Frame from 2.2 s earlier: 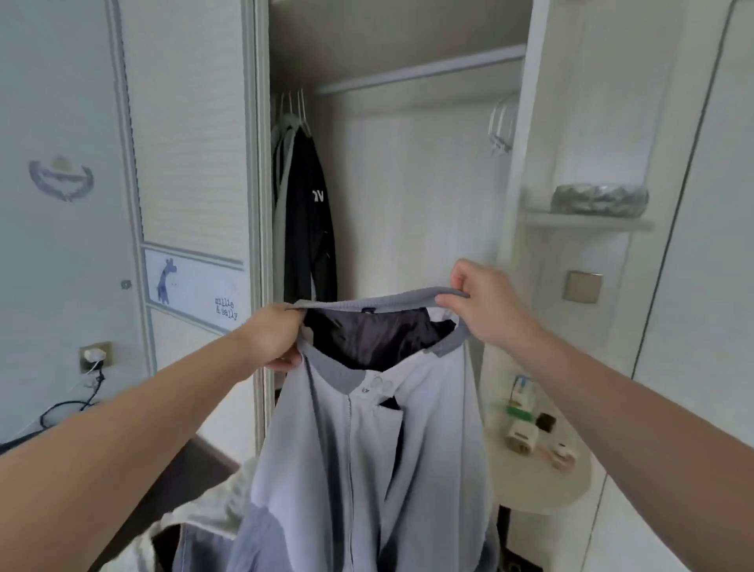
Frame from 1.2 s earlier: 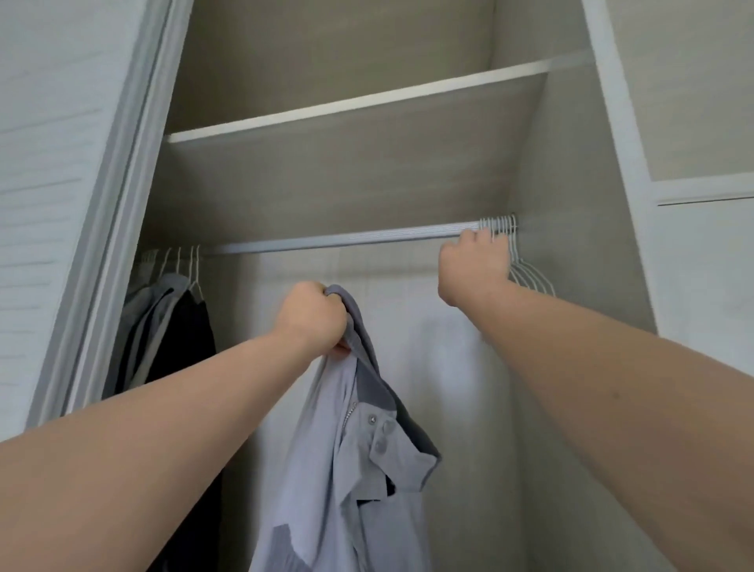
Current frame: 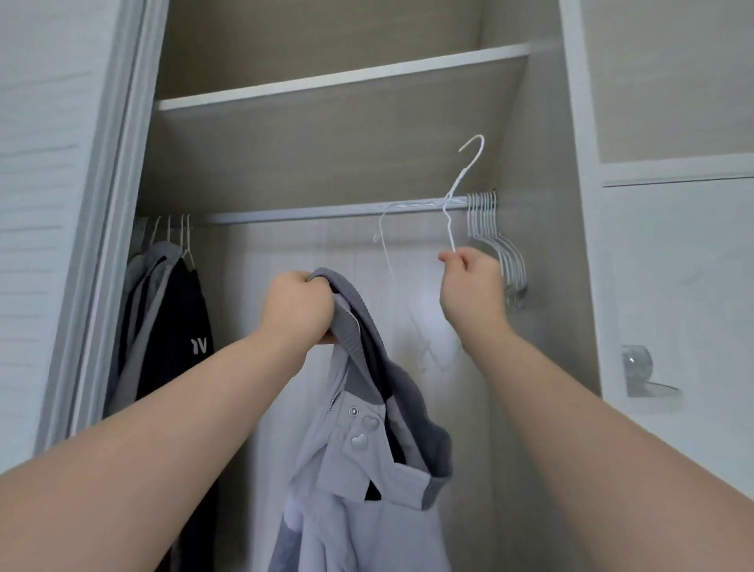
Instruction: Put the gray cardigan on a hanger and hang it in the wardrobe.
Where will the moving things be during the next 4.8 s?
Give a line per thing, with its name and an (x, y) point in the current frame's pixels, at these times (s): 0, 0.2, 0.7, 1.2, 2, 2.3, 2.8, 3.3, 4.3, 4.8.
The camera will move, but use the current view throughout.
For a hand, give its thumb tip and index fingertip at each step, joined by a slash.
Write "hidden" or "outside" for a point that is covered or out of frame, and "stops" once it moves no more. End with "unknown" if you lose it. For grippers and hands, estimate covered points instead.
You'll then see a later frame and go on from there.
gray cardigan: (359, 454) outside hidden hidden hidden hidden hidden hidden hidden hidden
white wire hanger: (426, 259) (442, 302) outside hidden hidden hidden hidden hidden hidden hidden
left hand: (315, 294)/(341, 294) (282, 343)/(316, 348) outside unknown
right hand: (454, 261)/(442, 272) (499, 319)/(470, 316) outside unknown

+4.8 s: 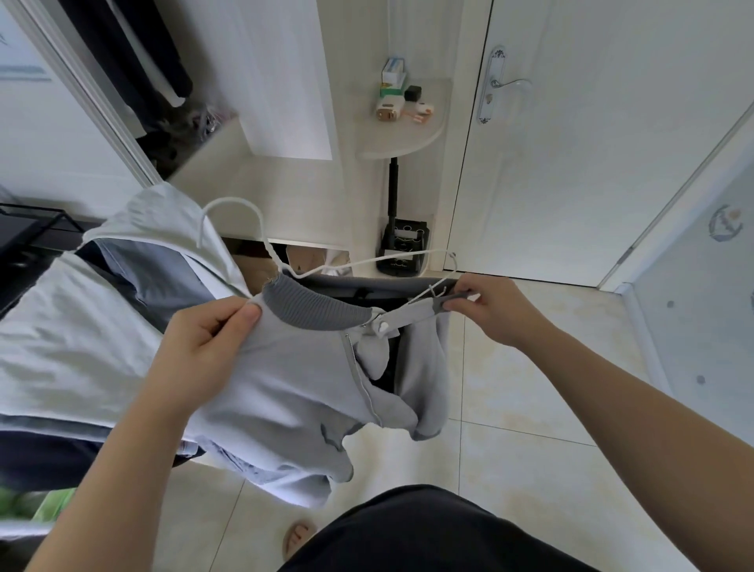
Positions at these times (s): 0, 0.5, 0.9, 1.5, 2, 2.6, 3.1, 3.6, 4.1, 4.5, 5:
gray cardigan: (324, 377) (344, 395) (360, 381) (388, 355) (366, 360) (369, 392) (355, 371) (342, 339) (333, 335) (331, 334) (342, 285)
white wire hanger: (309, 285) (349, 301) (361, 264) (404, 253) (390, 261) (404, 289) (396, 268) (320, 236) (291, 217) (290, 227) (300, 161)
left hand: (250, 307)/(258, 330) (311, 330)/(294, 358) (313, 284)/(314, 307) (277, 260)/(287, 271) (314, 294)/(314, 298) (288, 300)/(261, 312) (295, 296)/(277, 267) (235, 256)/(249, 245) (213, 247)/(226, 245) (213, 256)/(227, 249) (227, 183)/(235, 190)
right hand: (446, 304)/(454, 307) (383, 282)/(390, 285) (365, 276)/(384, 278) (410, 230)/(417, 257) (395, 243)/(411, 265) (411, 272)/(429, 292) (400, 251)/(405, 273) (440, 285)/(435, 278) (455, 254)/(460, 256) (455, 200)/(453, 216) (452, 205)/(436, 210)

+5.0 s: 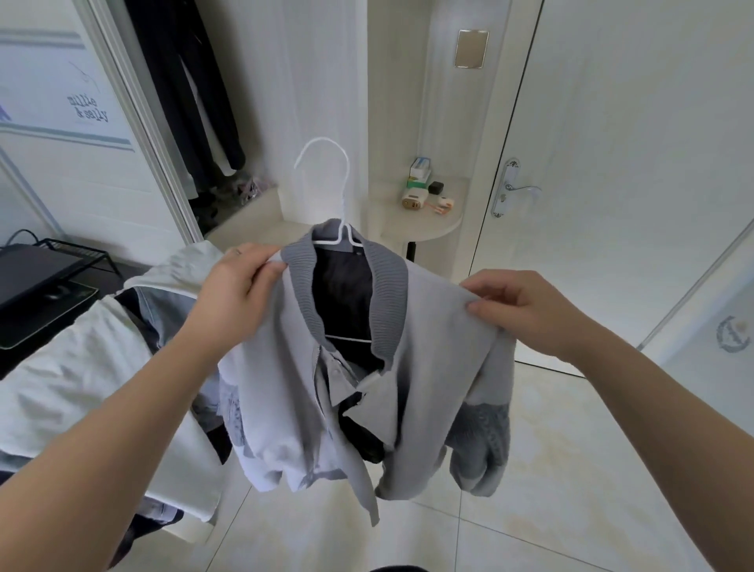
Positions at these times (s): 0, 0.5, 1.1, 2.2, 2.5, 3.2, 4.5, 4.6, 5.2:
gray cardigan: (365, 366) (346, 307) (287, 167) outside outside outside outside outside outside
white wire hanger: (344, 254) (320, 155) outside outside outside outside outside outside outside
left hand: (277, 262)/(284, 271) (280, 162)/(288, 166) (236, 64)/(242, 61) outside outside outside outside outside outside
right hand: (472, 305)/(457, 307) (402, 242)/(374, 234) (272, 77)/(261, 67) outside outside outside outside outside outside

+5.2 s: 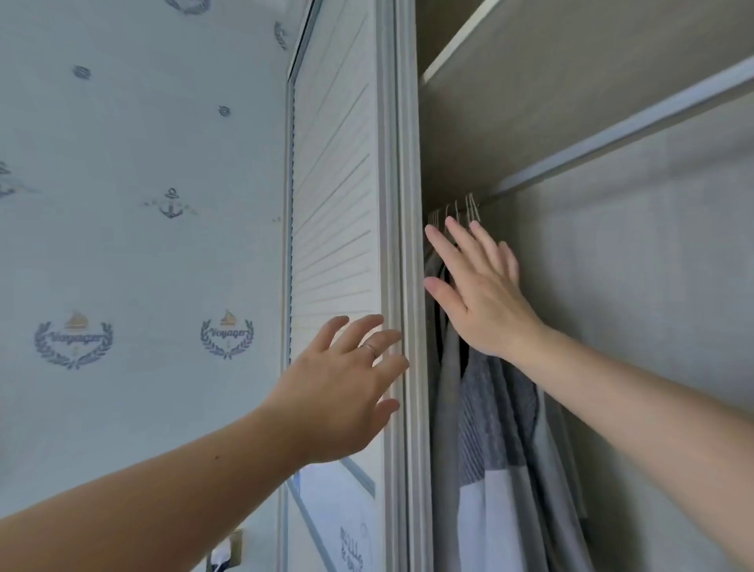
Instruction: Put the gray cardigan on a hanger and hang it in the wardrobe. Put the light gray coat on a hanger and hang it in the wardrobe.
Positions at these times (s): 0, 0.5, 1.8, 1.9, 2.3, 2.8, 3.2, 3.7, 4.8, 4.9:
right hand: (432, 274)/(432, 227) outside unknown

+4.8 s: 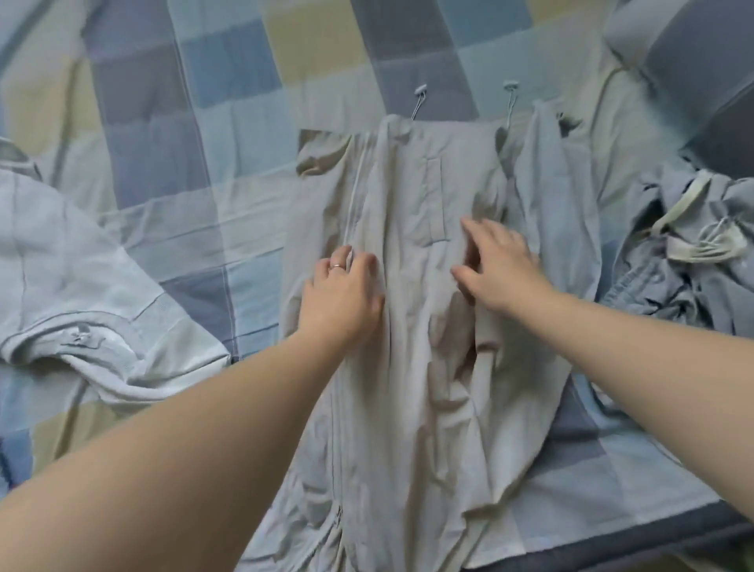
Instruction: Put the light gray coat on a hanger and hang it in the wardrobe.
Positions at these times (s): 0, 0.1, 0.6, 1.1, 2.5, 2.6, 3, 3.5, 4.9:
light gray zip coat: (436, 342) (439, 317) (430, 275) (431, 341) hidden hidden hidden hidden hidden
left hand: (375, 291)/(366, 262) (389, 242)/(377, 209) (388, 188)/(361, 159) (368, 301)/(360, 295) unknown
right hand: (452, 266)/(467, 218) (450, 220)/(469, 168) (421, 194)/(443, 155) (478, 244)/(490, 258) unknown

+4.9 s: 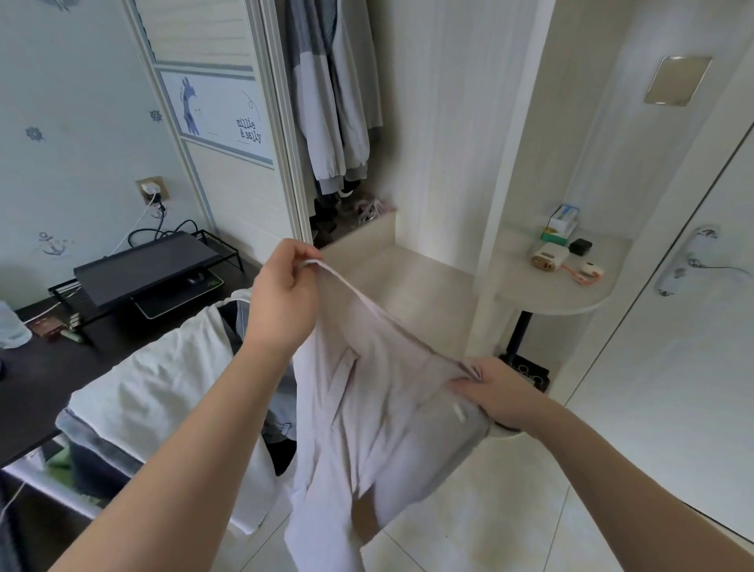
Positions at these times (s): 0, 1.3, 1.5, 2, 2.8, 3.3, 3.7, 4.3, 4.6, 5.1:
light gray zip coat: (371, 413) (397, 420) (390, 432) (406, 431) (408, 430) (394, 447) (376, 439) (395, 430) (411, 422) (391, 432)
left hand: (299, 270)/(318, 261) (366, 296)/(362, 300) (394, 321)/(391, 322) (385, 361)/(369, 388) (401, 397)/(394, 383) (365, 358)/(369, 374) (355, 338)/(362, 343) (394, 428)/(358, 399) (367, 440)/(371, 439) (349, 337)/(361, 333)
right hand: (446, 382)/(447, 397) (438, 383)/(435, 388) (436, 335)/(432, 344) (429, 311)/(434, 295) (444, 327)/(428, 326) (412, 390)/(427, 368) (419, 431)/(417, 443) (419, 324)/(406, 332) (445, 324)/(427, 328) (415, 440)/(427, 426)

